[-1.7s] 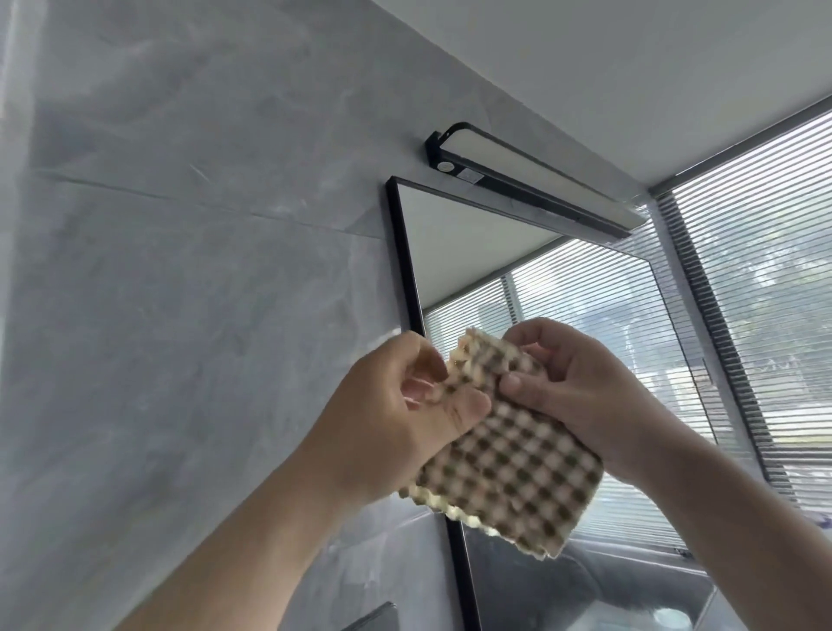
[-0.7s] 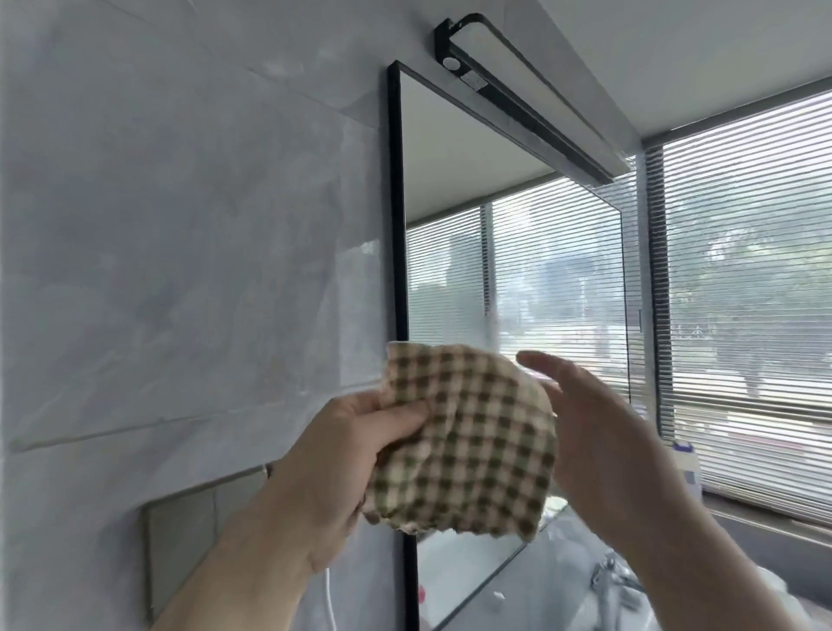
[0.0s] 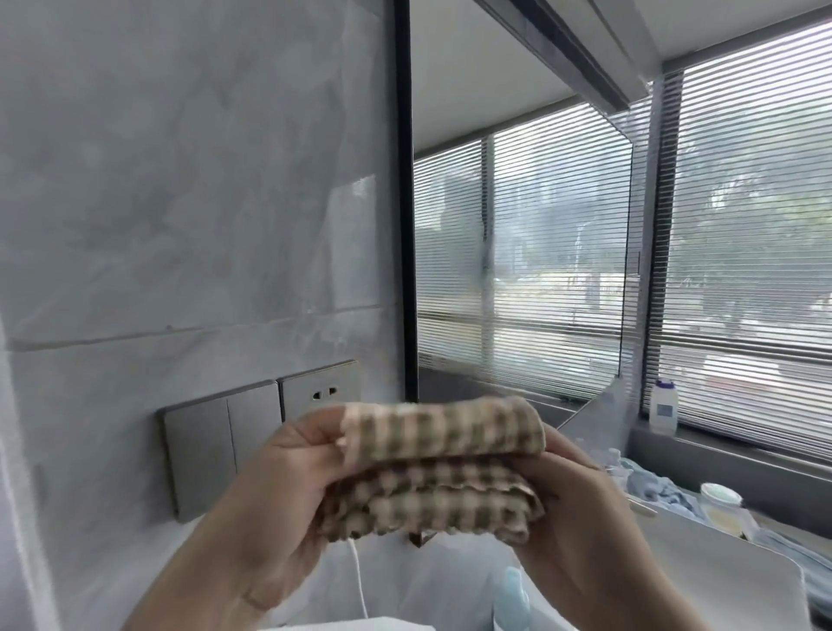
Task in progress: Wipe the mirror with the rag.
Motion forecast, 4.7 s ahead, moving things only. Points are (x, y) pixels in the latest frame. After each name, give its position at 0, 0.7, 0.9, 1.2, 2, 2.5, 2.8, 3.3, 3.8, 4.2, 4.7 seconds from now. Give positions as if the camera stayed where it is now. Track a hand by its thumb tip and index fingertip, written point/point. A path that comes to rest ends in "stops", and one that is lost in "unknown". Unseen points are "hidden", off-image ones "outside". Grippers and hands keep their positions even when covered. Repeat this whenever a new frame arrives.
brown checkered rag: (435, 468) (494, 405) (511, 369) (469, 228) (522, 234) (419, 237) (419, 199) (425, 172) (418, 102) outside (435, 196)
left hand: (398, 482)/(418, 456) (466, 405)/(447, 348) (459, 300)/(444, 257) (406, 192)/(390, 118) (411, 194)/(378, 96) (416, 200)/(384, 96) (409, 200)/(397, 76) (415, 184)/(390, 81) (415, 132)/outside stops
right hand: (497, 488)/(466, 450) (523, 390)/(497, 365) (535, 330)/(527, 317) (453, 244)/(465, 230) (530, 213)/(527, 223) (417, 245)/(420, 237) (420, 202)/(417, 194) (424, 176)/(426, 166) (420, 99)/(417, 82) outside (434, 212)/(436, 192)

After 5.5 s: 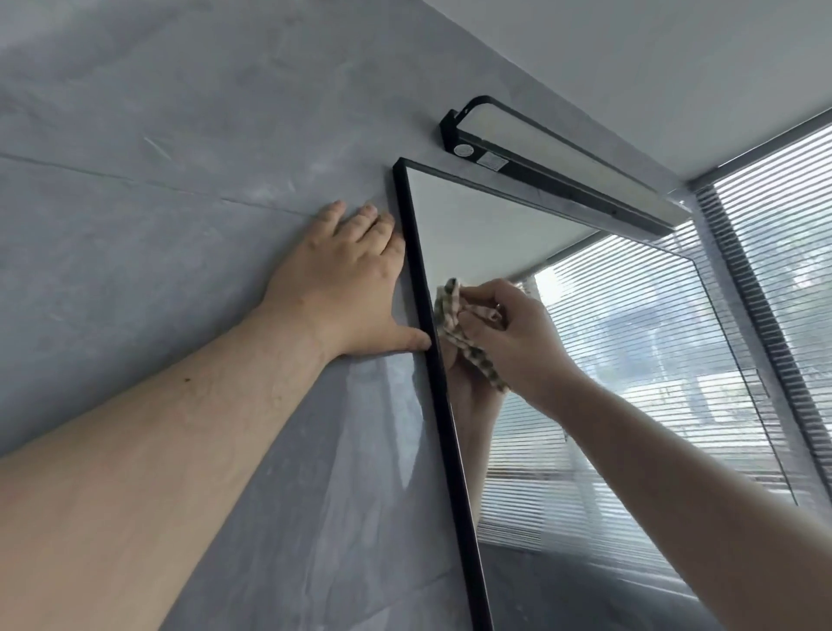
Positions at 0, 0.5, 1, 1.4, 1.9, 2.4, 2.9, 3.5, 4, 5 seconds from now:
brown checkered rag: (462, 325) (486, 512) (450, 378) outside (495, 575) outside outside outside outside outside
left hand: (442, 338)/(401, 221) (448, 408)/(416, 276) (453, 404)/(415, 275) (452, 413)/(412, 288) (472, 509)/(427, 368) (497, 600)/(434, 425) outside/(443, 457) outside/(442, 454) outside/(446, 455) outside/(446, 459)
right hand: (458, 320)/(458, 301) (486, 528)/(478, 500) (436, 391)/(453, 383) outside (474, 589)/(503, 592) outside outside outside outside outside

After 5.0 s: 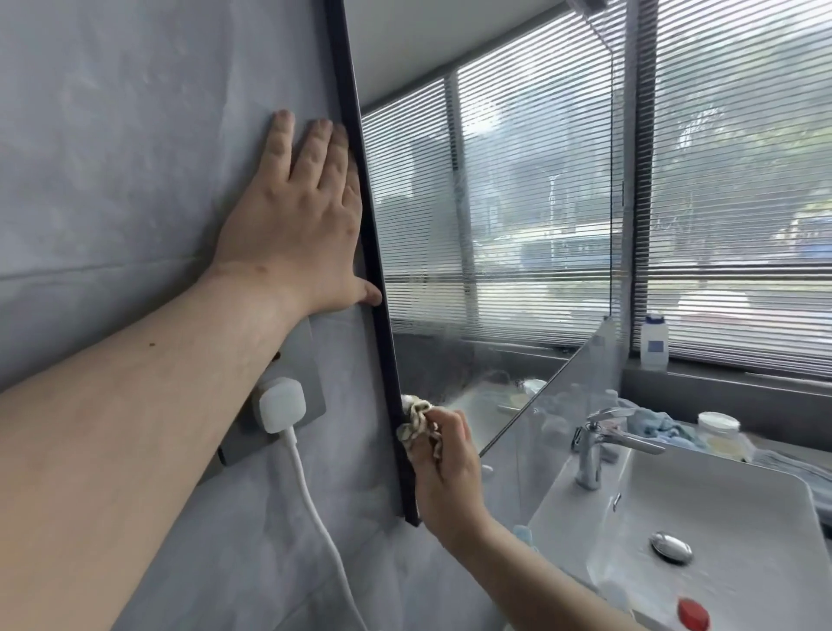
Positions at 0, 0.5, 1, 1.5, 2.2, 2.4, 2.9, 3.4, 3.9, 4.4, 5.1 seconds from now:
brown checkered rag: (417, 424) (515, 384) (414, 364) (523, 390) (401, 306) (459, 299) (505, 308) (424, 265) (518, 298) (413, 263) (532, 237)
left hand: (397, 293)/(348, 140) (398, 293)/(350, 143) (396, 292)/(348, 143) (399, 290)/(351, 145) (392, 284)/(341, 143) (393, 287)/(338, 147) (393, 290)/(334, 152) (387, 291)/(317, 167) (386, 291)/(314, 173) (372, 308)/(317, 182) (374, 181)/(298, 36)
right hand: (421, 432)/(419, 420) (525, 379)/(517, 370) (420, 354)/(421, 338) (535, 374)/(528, 379) (402, 303)/(405, 287) (472, 277)/(466, 274) (521, 290)/(518, 291) (431, 254)/(422, 239) (537, 282)/(533, 280) (419, 264)/(410, 256) (535, 232)/(530, 239)

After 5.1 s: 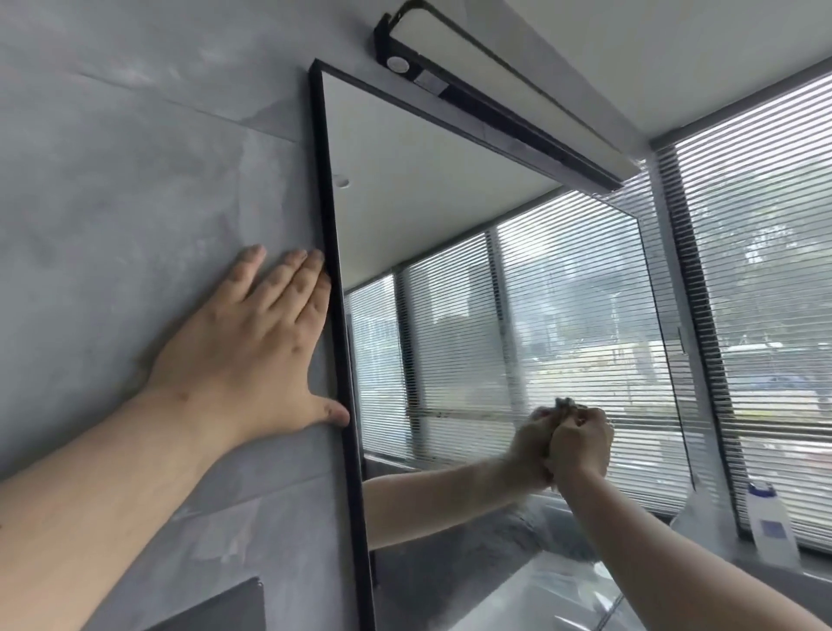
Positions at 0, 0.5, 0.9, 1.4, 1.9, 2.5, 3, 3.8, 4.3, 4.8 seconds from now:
brown checkered rag: (566, 416) (401, 378) (497, 348) (523, 355) (487, 473) (476, 468) outside outside (446, 614) (559, 622)
left hand: (357, 413)/(306, 280) (364, 409)/(315, 269) (358, 407)/(299, 288) (354, 412)/(306, 287) (364, 410)/(325, 264) (358, 464)/(329, 328) (369, 490)/(336, 339) (368, 491)/(334, 338) (369, 493)/(335, 340) (375, 490)/(340, 337)
right hand: (568, 412)/(563, 419) (407, 382)/(399, 384) (505, 328)/(496, 329) (528, 323)/(530, 330) (487, 493)/(482, 472) (478, 449)/(479, 426) outside outside (463, 605)/(461, 578) (567, 611)/(558, 605)

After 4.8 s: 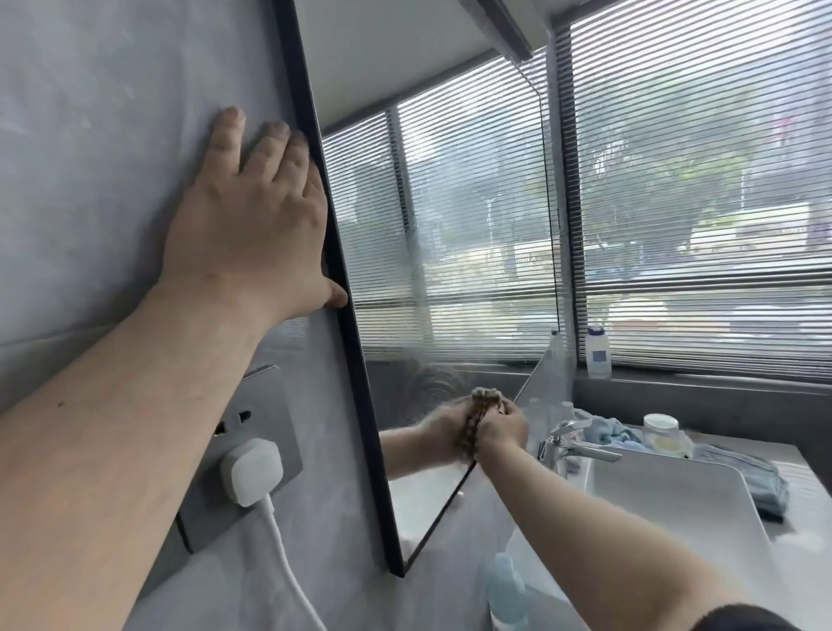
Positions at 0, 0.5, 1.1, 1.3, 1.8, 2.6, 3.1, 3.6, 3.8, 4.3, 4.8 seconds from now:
brown checkered rag: (482, 412) (437, 485) (393, 377) (399, 449) (399, 480) (314, 21) outside (333, 104) (329, 79) outside (367, 172)
left hand: (366, 293)/(313, 143) (361, 298)/(311, 149) (357, 291)/(309, 146) (358, 292)/(310, 149) (357, 292)/(309, 150) (368, 206)/(323, 145) (297, 17)/outside (297, 20)/outside (298, 24)/outside (299, 34)/outside (316, 91)/outside
right hand: (488, 404)/(482, 402) (433, 484)/(433, 480) (393, 372)/(391, 350) (401, 452)/(409, 439) (393, 485)/(394, 471) (327, 33)/(311, 1) outside (342, 92)/(320, 69) (341, 73)/(314, 52) outside (380, 174)/(375, 167)

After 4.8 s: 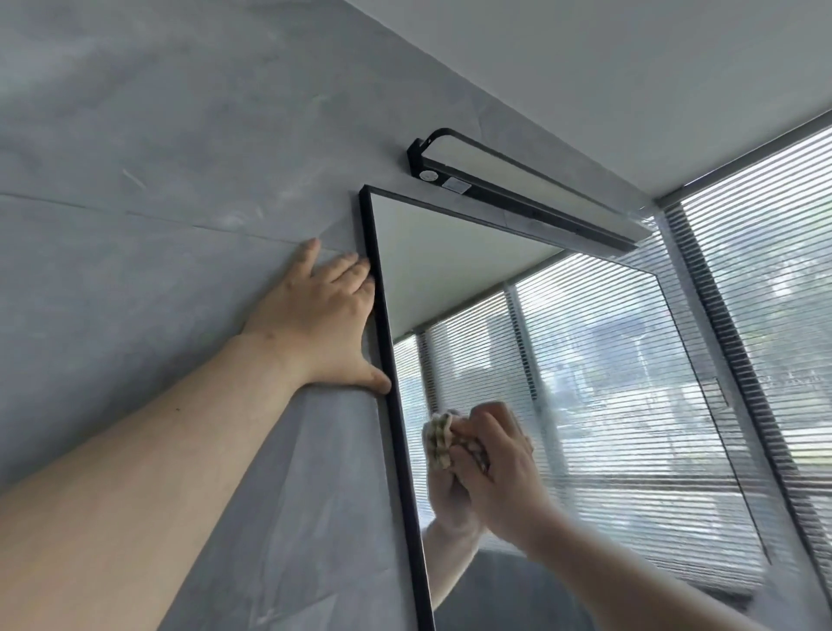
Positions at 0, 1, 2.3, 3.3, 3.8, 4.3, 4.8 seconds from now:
brown checkered rag: (449, 438) (485, 277) (436, 402) (546, 355) (457, 442) (529, 475) (538, 448)
left hand: (402, 385)/(373, 265) (411, 381)/(380, 261) (406, 382)/(374, 264) (409, 384)/(374, 270) (405, 385)/(372, 272) (377, 396)/(361, 330) (385, 402)/(363, 327)
right hand: (461, 440)/(457, 432) (492, 261)/(479, 256) (449, 400)/(431, 381) (560, 333)/(552, 331) (471, 435)/(460, 428) (536, 449)/(525, 442) (551, 425)/(543, 412)

